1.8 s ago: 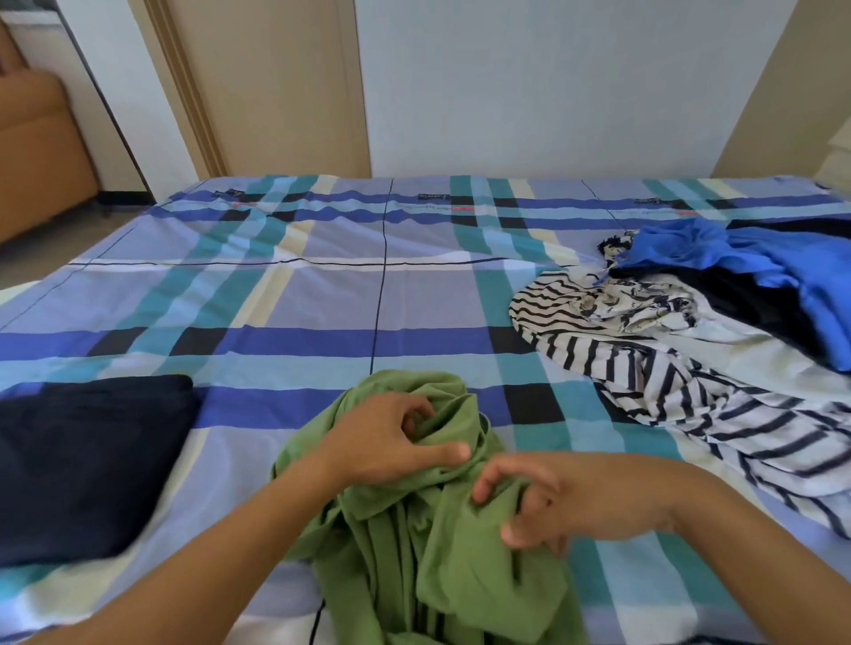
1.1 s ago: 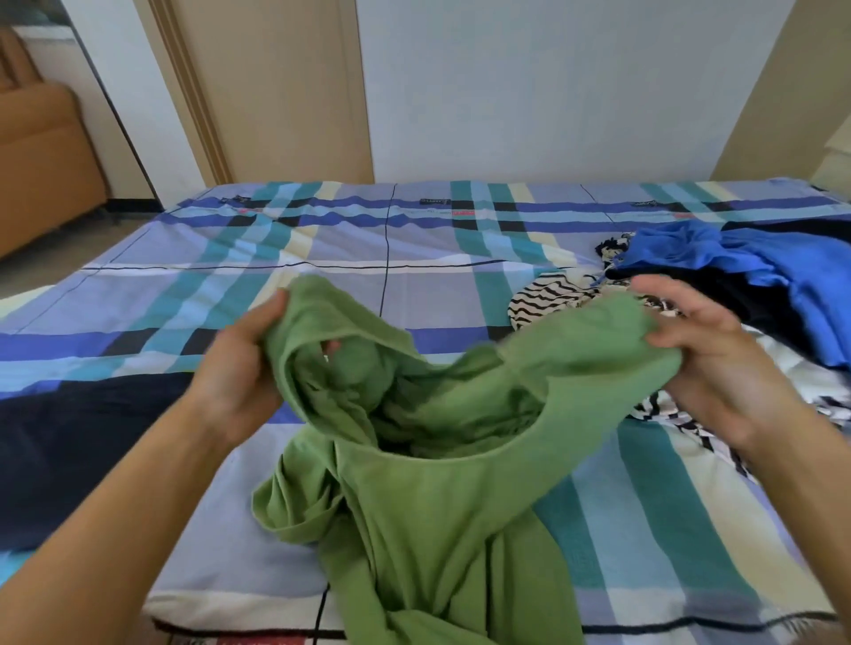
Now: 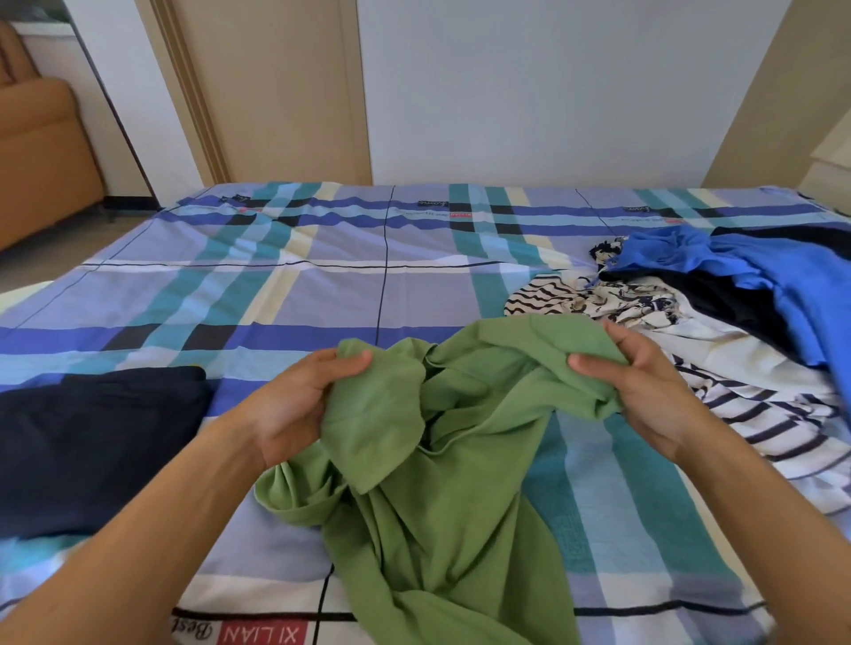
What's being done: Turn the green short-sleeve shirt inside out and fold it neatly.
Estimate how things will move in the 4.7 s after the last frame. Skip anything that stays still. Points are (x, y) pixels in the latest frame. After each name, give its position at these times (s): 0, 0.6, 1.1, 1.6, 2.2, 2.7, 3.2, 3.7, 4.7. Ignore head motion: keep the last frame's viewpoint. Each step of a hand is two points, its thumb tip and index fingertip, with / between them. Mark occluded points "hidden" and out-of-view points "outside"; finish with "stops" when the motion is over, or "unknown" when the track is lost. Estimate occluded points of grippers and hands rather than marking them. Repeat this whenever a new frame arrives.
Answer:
green short-sleeve shirt: (439, 479) (444, 482) (435, 461) (441, 177) (434, 105) (439, 161) (417, 220) (301, 23) (308, 101)
left hand: (377, 358)/(392, 369) (355, 336)/(362, 303) (376, 281)/(385, 256) outside outside outside outside outside outside
right hand: (567, 364)/(561, 333) (586, 361)/(582, 302) (572, 322)/(567, 269) outside outside outside outside outside outside

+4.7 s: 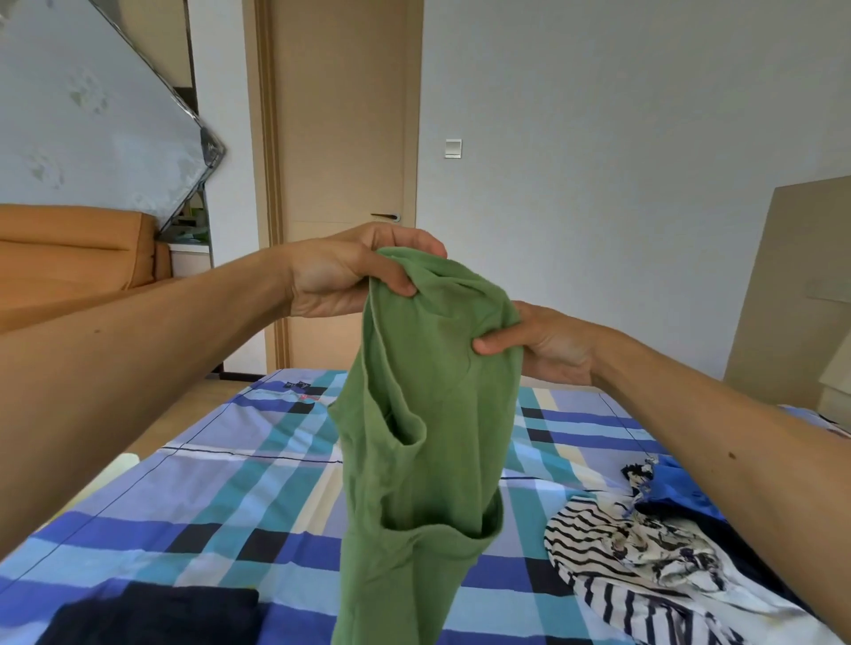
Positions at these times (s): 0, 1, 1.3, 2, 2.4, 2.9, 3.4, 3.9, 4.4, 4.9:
green short-sleeve shirt: (425, 452) outside outside (448, 621) (453, 638) outside outside outside (185, 629) outside
left hand: (415, 303)/(443, 274) outside (410, 640)/(422, 640) outside/(438, 598) outside/(396, 590) (437, 627)/(412, 609) outside/(458, 631) outside (143, 550)/(146, 529) (51, 626)/(39, 576)
right hand: (471, 356)/(443, 330) outside outside/(514, 642) (452, 638)/(461, 592) outside/(515, 594) outside/(617, 641) outside/(601, 612) outside (272, 599)/(287, 545) outside/(213, 564)

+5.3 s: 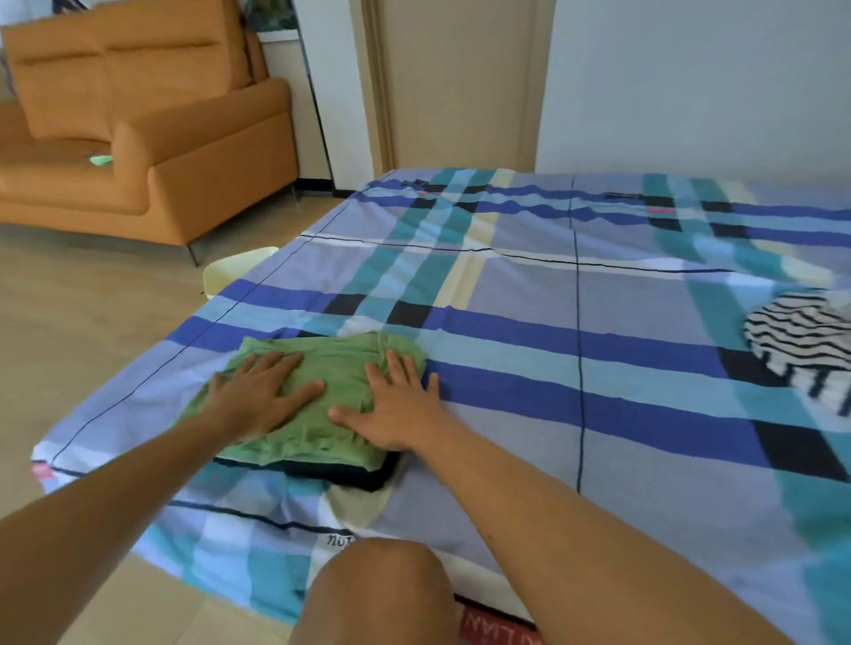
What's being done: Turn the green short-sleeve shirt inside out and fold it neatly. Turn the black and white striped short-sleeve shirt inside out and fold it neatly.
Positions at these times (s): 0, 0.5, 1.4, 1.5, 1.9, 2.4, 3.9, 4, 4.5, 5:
green short-sleeve shirt: (319, 399) (462, 392) stops
black and white striped shirt: (804, 343) (804, 343) (804, 343) outside outside outside outside outside (831, 453) outside
left hand: (325, 384)/(299, 357) (691, 358)/(635, 308) (819, 463)/(769, 397) (826, 467)/(774, 402) (802, 430)/(750, 433) (697, 396)/(739, 378) (770, 496)/(726, 418) (819, 534)/(813, 479) (632, 322)/(620, 308) (724, 418)/(671, 414)
right hand: (328, 410)/(371, 356) (700, 360)/(725, 302) outside outside (844, 418)/outside (790, 457)/(774, 436) (836, 475)/(819, 473) outside/(845, 416) outside outside

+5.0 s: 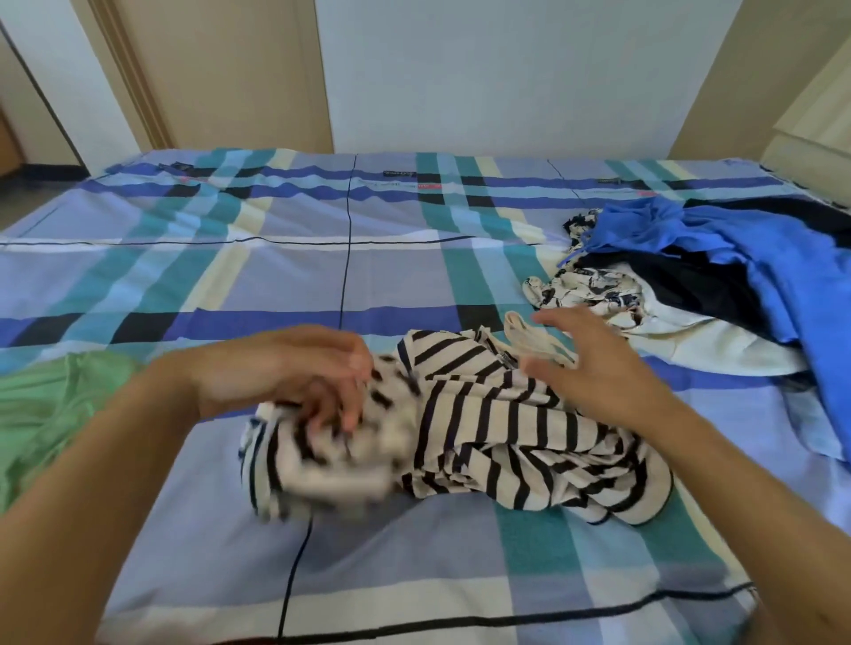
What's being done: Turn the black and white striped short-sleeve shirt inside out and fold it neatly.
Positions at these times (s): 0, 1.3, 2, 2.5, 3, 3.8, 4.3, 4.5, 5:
black and white striped shirt: (459, 426) (480, 437) (480, 446) (475, 443) (475, 431) (473, 409) (468, 418) (474, 426) (469, 141)
left hand: (372, 384)/(355, 386) (373, 450)/(332, 453) (375, 353)/(386, 360) (379, 366)/(377, 338) (340, 340)/(346, 349) (301, 302)/(299, 308) (293, 287)/(298, 299) (335, 379)/(312, 380) outside
right hand: (521, 359)/(532, 312) (467, 382)/(468, 335) (498, 370)/(517, 359) (544, 326)/(553, 328) (593, 351)/(593, 326) (626, 284)/(610, 297) (595, 362)/(589, 344) (608, 339)/(607, 330) outside

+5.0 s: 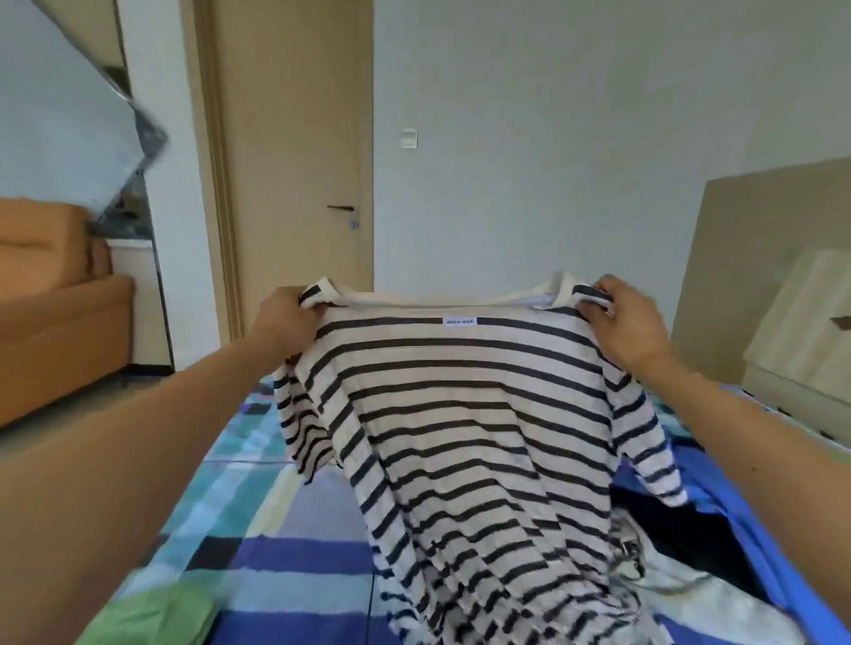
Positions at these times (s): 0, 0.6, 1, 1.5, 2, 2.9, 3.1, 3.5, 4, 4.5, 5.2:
black and white striped shirt: (479, 452) (461, 180) (480, 154) (449, 325) (444, 551) (424, 642) outside outside outside outside (448, 637)
left hand: (320, 302)/(328, 310) outside outside (316, 59)/(313, 65) (323, 441)/(326, 442) (384, 641)/(368, 595) outside outside outside outside (321, 613)/(324, 615)
right hand: (581, 300)/(589, 307) outside outside (702, 79)/(692, 110) (537, 454)/(537, 460) (546, 622)/(559, 592) outside/(557, 632) outside/(619, 639) outside outside (635, 620)/(643, 608)

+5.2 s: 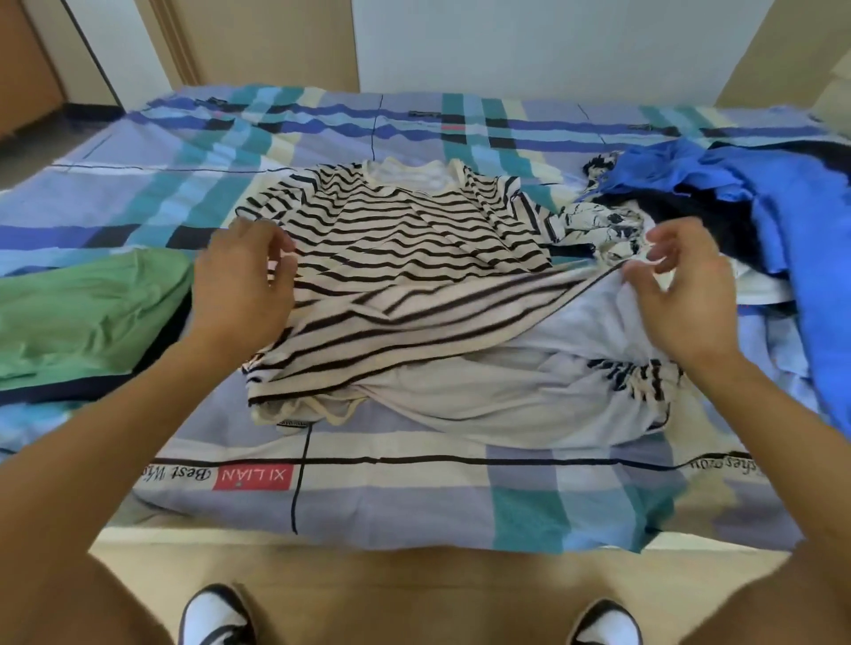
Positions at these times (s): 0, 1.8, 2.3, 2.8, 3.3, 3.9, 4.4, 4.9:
black and white striped shirt: (432, 299) (419, 308) (421, 313) (422, 338) (422, 338) (414, 300) (410, 296) (425, 286)
right hand: (632, 263)/(644, 250) (699, 417)/(677, 394) (639, 366)/(660, 367) (592, 337)/(595, 327) (526, 219)/(535, 196) (480, 197)/(489, 196) (517, 183)/(533, 195) (622, 163)/(625, 163)

